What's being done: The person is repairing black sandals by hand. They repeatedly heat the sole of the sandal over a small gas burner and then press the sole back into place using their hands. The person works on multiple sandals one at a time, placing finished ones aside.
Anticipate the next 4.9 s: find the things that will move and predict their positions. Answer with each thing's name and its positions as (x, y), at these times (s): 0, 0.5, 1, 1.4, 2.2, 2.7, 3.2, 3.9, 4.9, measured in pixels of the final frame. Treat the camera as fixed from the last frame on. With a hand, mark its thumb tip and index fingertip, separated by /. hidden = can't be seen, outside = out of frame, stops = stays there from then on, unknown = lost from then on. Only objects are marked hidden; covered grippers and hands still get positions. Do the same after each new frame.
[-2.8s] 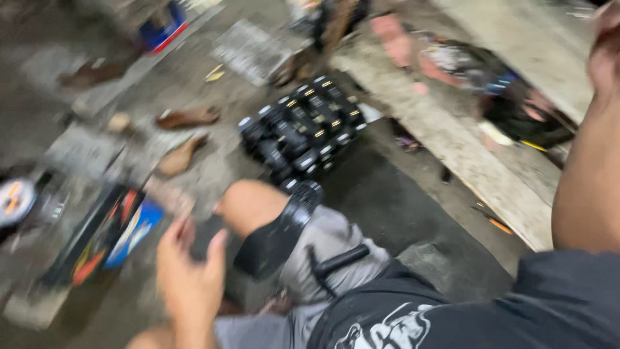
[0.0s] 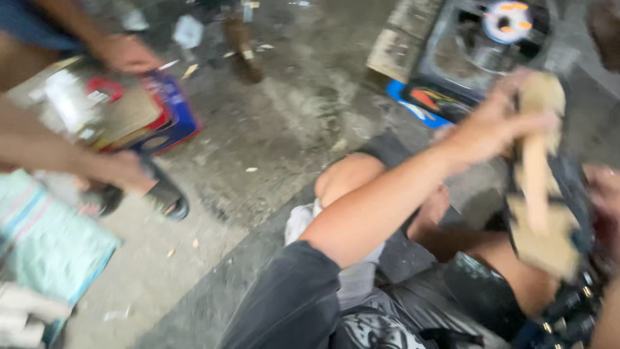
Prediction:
black strappy sandal: (542, 179) (506, 180) (434, 303) (435, 336) (427, 347) (424, 340) (424, 336) (468, 307) (464, 314)
black rubber sole: (481, 291) (481, 291) outside outside outside outside outside (456, 323) (459, 325)
left hand: (547, 119)/(526, 74) (515, 132)/(513, 103) (432, 252)/(446, 224) (437, 316)/(455, 282) outside/(458, 317) outside/(455, 323) outside/(446, 321) outside/(412, 285) (442, 344)/(445, 287)

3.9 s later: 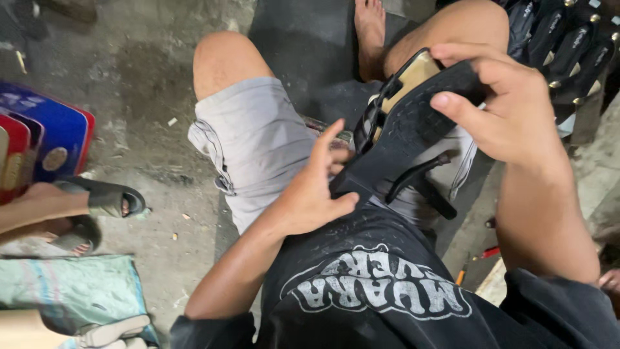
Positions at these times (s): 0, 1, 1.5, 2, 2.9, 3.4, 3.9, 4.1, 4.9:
black strappy sandal: (395, 105) (385, 114) (388, 130) (389, 179) (375, 174) (385, 175) (392, 171) (386, 146) (329, 117)
black rubber sole: (409, 131) (404, 131) (399, 146) (409, 202) (382, 194) (397, 195) (406, 177) (389, 157) (325, 123)
left hand: (357, 195)/(337, 123) (378, 161)/(348, 99) (374, 149)/(373, 125) (392, 209)/(398, 192) (364, 208)/(357, 193) (387, 211)/(380, 194) (394, 191)/(386, 178) (361, 169)/(356, 160) (241, 135)/(250, 132)
right hand: (439, 102)/(459, 87) (443, 93)/(448, 92) (423, 124)/(429, 114) (423, 209)/(428, 193) (422, 186)/(425, 180) (416, 208)/(413, 181) (425, 168)/(427, 162) (423, 161)/(418, 137) (383, 211)/(394, 150)

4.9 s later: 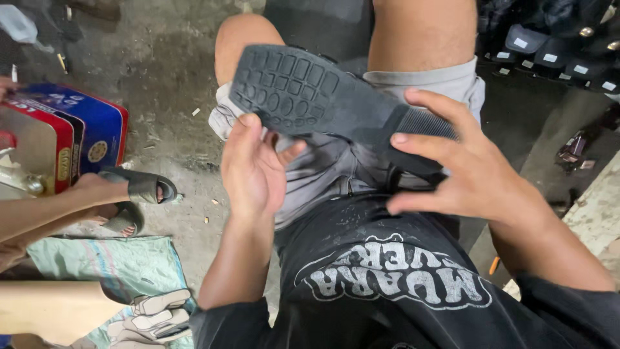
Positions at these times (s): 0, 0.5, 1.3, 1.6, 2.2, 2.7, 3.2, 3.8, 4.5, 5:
black strappy sandal: (334, 102) (340, 112) (370, 104) (384, 99) (436, 121) (424, 165) (347, 138) (372, 133) (377, 132) (388, 46)
black rubber sole: (339, 107) (346, 118) (379, 112) (388, 107) (443, 127) (448, 133) (352, 143) (386, 107) (389, 104) (396, 67)
left hand: (249, 125)/(258, 120) (354, 143)/(346, 115) (367, 122)/(373, 109) (373, 116)/(376, 104) (406, 125)/(401, 111) (395, 208)/(384, 166) (351, 156)/(329, 118) (364, 162)/(349, 139) (327, 184)/(354, 143) (355, 143)/(333, 100)
right hand: (392, 199)/(402, 136) (379, 125)/(381, 102) (410, 130)/(408, 103) (430, 127)/(422, 97) (487, 153)/(487, 115) (419, 240)/(414, 193) (371, 135)/(370, 111) (372, 155)/(374, 143) (374, 164)/(385, 150) (398, 96)/(384, 84)

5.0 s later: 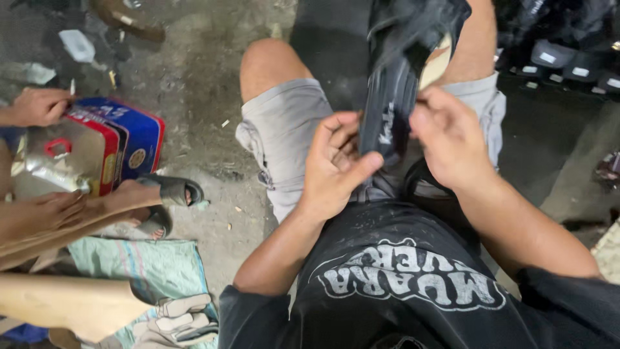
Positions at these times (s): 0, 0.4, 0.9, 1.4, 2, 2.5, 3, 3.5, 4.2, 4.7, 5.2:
black strappy sandal: (405, 68) (359, 125) (359, 139) (344, 137) (348, 168) (348, 178) (342, 180) (346, 183) (348, 172) (353, 173) (361, 145)
black rubber sole: (412, 87) (374, 138) (371, 151) (357, 144) (361, 171) (360, 177) (353, 176) (357, 180) (359, 171) (364, 173) (375, 145)
black-handled hammer: (431, 192) (431, 192) (431, 192) (431, 192) (499, 163) (427, 199) (424, 195) (426, 184) (433, 169) (440, 163) (465, 156)
left hand: (372, 157)/(352, 117) (325, 118)/(342, 89) (328, 118)/(345, 109) (350, 134)/(294, 70) (357, 211)/(345, 104) (362, 215)/(342, 122) (358, 193)/(343, 134) (360, 191)/(346, 132) (354, 179)/(325, 96) (354, 174)/(335, 102) (369, 163)/(353, 104)
right hand: (414, 114)/(401, 103) (417, 153)/(410, 137) (407, 148)/(402, 153) (393, 212)/(394, 167) (449, 169)/(450, 143) (396, 217)/(390, 207) (384, 211)/(382, 200) (384, 199)/(381, 187) (387, 185)/(387, 172) (386, 183)/(385, 172) (406, 169)/(410, 155)

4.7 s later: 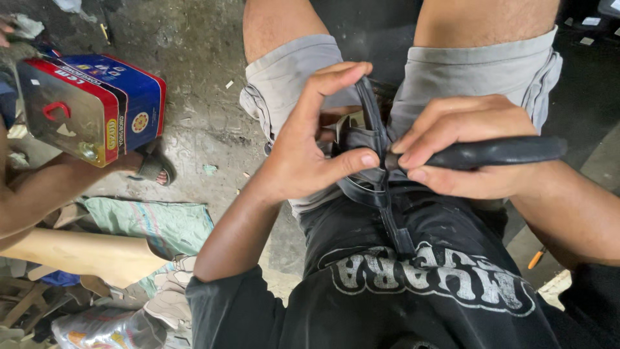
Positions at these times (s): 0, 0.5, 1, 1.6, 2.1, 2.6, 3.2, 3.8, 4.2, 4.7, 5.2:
black strappy sandal: (370, 160) (383, 129) (398, 145) (404, 142) (416, 158) (416, 170) (396, 164) (404, 146) (409, 185) (425, 190) (400, 100)
black rubber sole: (384, 160) (401, 129) (424, 142) (427, 142) (435, 159) (434, 173) (404, 169) (413, 125) (414, 167) (436, 178) (410, 85)
black-handled hammer: (480, 153) (517, 149) (579, 155) (585, 185) (548, 200) (534, 204) (512, 224) (505, 181) (492, 171) (505, 163) (515, 157)
left hand: (372, 161)/(352, 71) (392, 150)/(377, 77) (415, 156)/(415, 123) (440, 170)/(429, 104) (433, 199)/(452, 117) (430, 212)/(455, 146) (424, 226)/(447, 193) (382, 134)/(382, 113) (382, 175)/(382, 155) (413, 184)/(414, 164) (386, 143)/(337, 54)
right hand: (409, 174)/(409, 161) (438, 160)/(445, 144) (485, 170)/(489, 152) (482, 188)/(481, 170) (479, 214)/(475, 203) (469, 219)/(473, 207) (460, 234)/(460, 226) (473, 160)/(472, 116) (490, 184)/(496, 150) (473, 182)/(474, 165) (469, 167)/(496, 136)

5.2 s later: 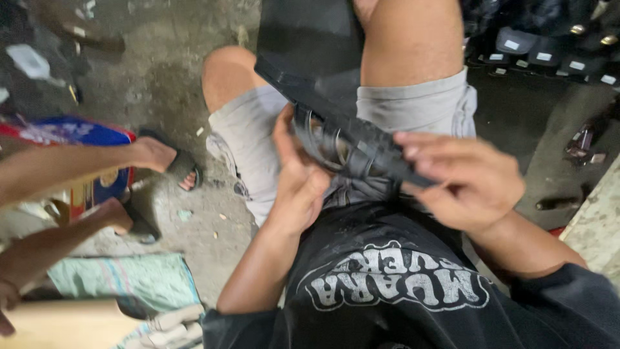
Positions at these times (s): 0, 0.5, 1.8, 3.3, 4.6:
black strappy sandal: (341, 131) (340, 175) (338, 181) (343, 186) (347, 181)
black rubber sole: (347, 118) (349, 171) (350, 176) (352, 185) (358, 176)
black-handled hammer: (450, 170) (458, 165) (440, 229) (434, 209) (450, 210)
left hand: (333, 168)/(288, 97) (358, 215)/(341, 150) (374, 232)/(337, 152) (365, 226)/(345, 176) (369, 221)/(348, 163)
right hand: (404, 182)/(418, 154) (444, 174)/(443, 147) (400, 238)/(398, 224) (391, 223)/(390, 212) (402, 227)/(395, 215)

